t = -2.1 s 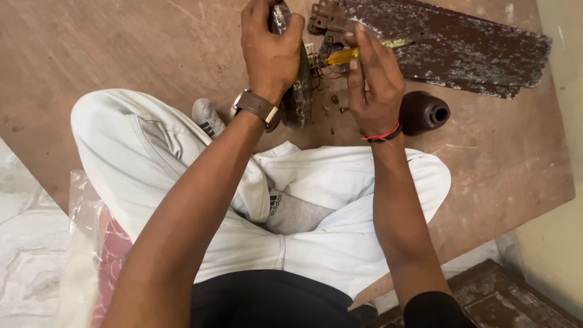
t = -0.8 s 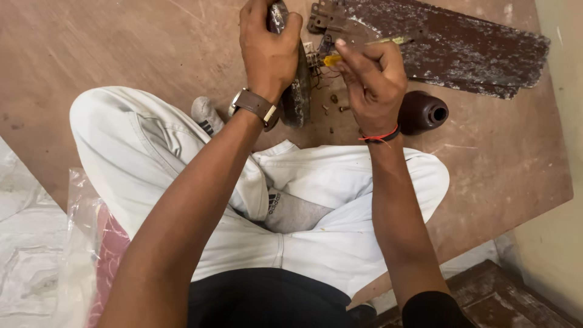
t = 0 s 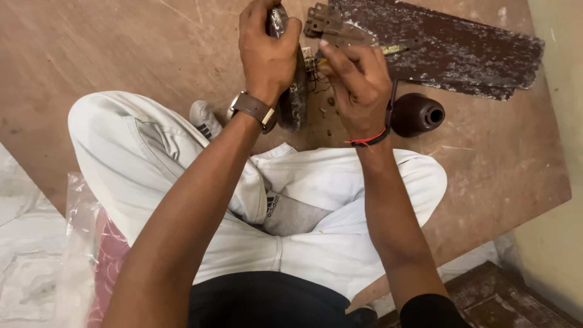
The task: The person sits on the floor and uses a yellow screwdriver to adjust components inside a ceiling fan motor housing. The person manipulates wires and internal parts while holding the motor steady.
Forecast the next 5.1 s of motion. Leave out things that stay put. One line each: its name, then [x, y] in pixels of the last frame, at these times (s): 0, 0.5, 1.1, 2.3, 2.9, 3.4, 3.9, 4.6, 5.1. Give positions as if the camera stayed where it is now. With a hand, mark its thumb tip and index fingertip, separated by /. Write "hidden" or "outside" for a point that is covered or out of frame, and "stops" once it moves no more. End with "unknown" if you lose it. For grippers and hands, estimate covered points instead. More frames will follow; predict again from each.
yellow screwdriver: [328, 60] [329, 60] [333, 62] [348, 40] hidden hidden hidden hidden hidden
right hand: [331, 64]/[325, 36] [335, 65]/[329, 38] [330, 65]/[333, 51] [321, 41]/[321, 36] [321, 46]/[324, 39] [313, 50]/[313, 40] [316, 52]/[313, 43] [315, 52]/[313, 43] [315, 56]/[315, 47]

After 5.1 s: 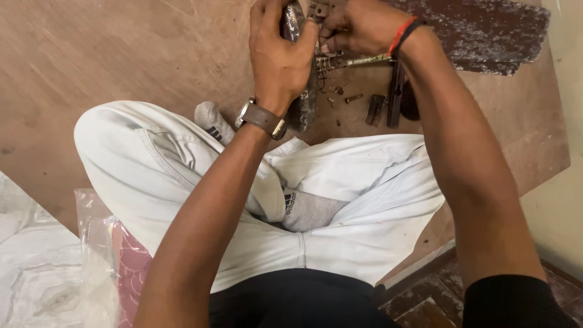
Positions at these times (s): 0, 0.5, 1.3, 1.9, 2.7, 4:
yellow screwdriver: hidden [411, 58] hidden hidden [376, 116] [369, 117]
right hand: [328, 50]/[326, 40] [390, 24]/[390, 19] [356, 105]/[356, 98] [336, 121]/[337, 116] [386, 69]/[385, 50] [384, 70]/[376, 56]

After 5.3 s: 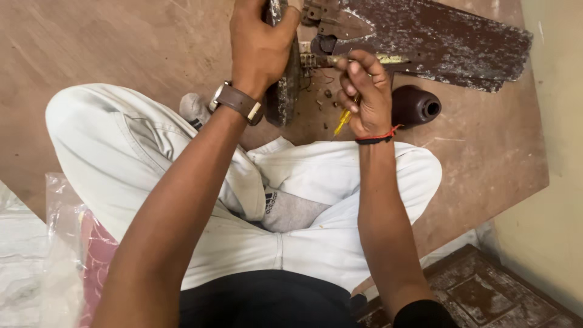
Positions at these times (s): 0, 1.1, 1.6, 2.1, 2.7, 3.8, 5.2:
yellow screwdriver: [347, 112] hidden [368, 64] [348, 45] [356, 52] [346, 52] [332, 42]
right hand: [354, 67]/[351, 55] [319, 64]/[318, 49] [386, 42]/[391, 27] [364, 28]/[360, 16] [367, 38]/[377, 20] [354, 52]/[366, 29] [340, 36]/[345, 7]

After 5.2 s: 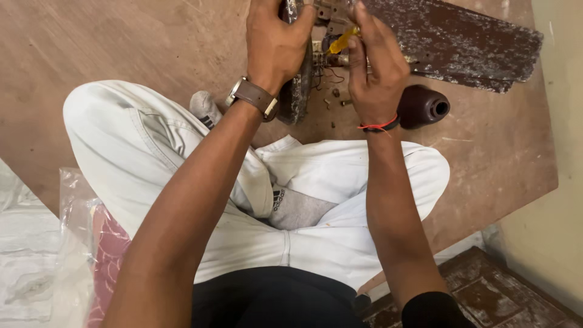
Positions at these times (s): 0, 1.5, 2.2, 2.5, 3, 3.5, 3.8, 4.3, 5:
yellow screwdriver: [343, 41] [349, 47] [355, 45] [355, 49] [354, 50] [350, 50] [350, 51] [350, 49] [351, 46]
right hand: [351, 36]/[359, 7] [360, 49]/[365, 23] [371, 44]/[378, 15] [369, 44]/[378, 24] [367, 45]/[372, 29] [360, 51]/[366, 26] [354, 53]/[363, 25] [359, 50]/[363, 21] [355, 49]/[360, 20]

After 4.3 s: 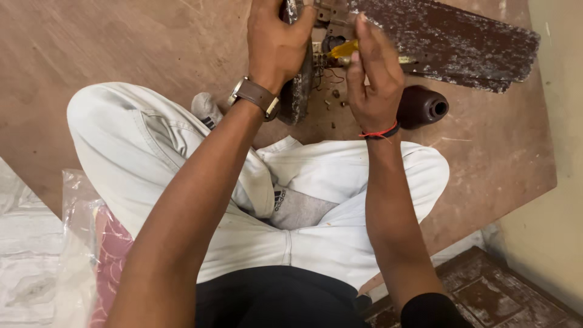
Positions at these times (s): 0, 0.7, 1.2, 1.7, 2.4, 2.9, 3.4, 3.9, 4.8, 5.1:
right hand: [357, 49]/[360, 20] [353, 48]/[357, 20] [351, 49]/[354, 19] [354, 45]/[358, 17] [354, 47]/[361, 19] [345, 47]/[354, 27] [343, 46]/[346, 21] [331, 50]/[347, 10] [351, 47]/[353, 18] [349, 47]/[353, 16]

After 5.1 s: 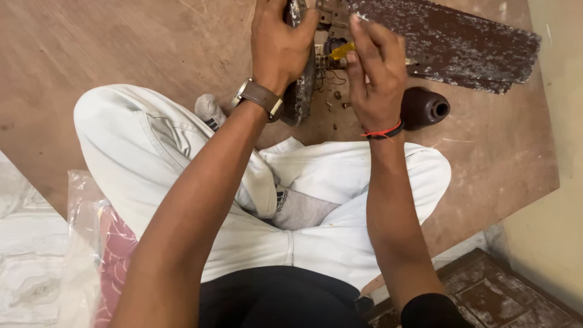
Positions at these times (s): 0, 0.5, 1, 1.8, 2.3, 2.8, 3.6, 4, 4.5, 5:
yellow screwdriver: [345, 49] [343, 50] [346, 50] [344, 50] [346, 47] [348, 56] [350, 52] [429, 103] [371, 101] [368, 93]
right hand: [351, 51]/[355, 21] [348, 47]/[351, 17] [348, 48]/[354, 17] [349, 47]/[352, 31] [362, 47]/[356, 19] [357, 59]/[354, 42] [355, 51]/[360, 35] [455, 71]/[446, 59] [356, 91]/[358, 81] [355, 78]/[355, 78]

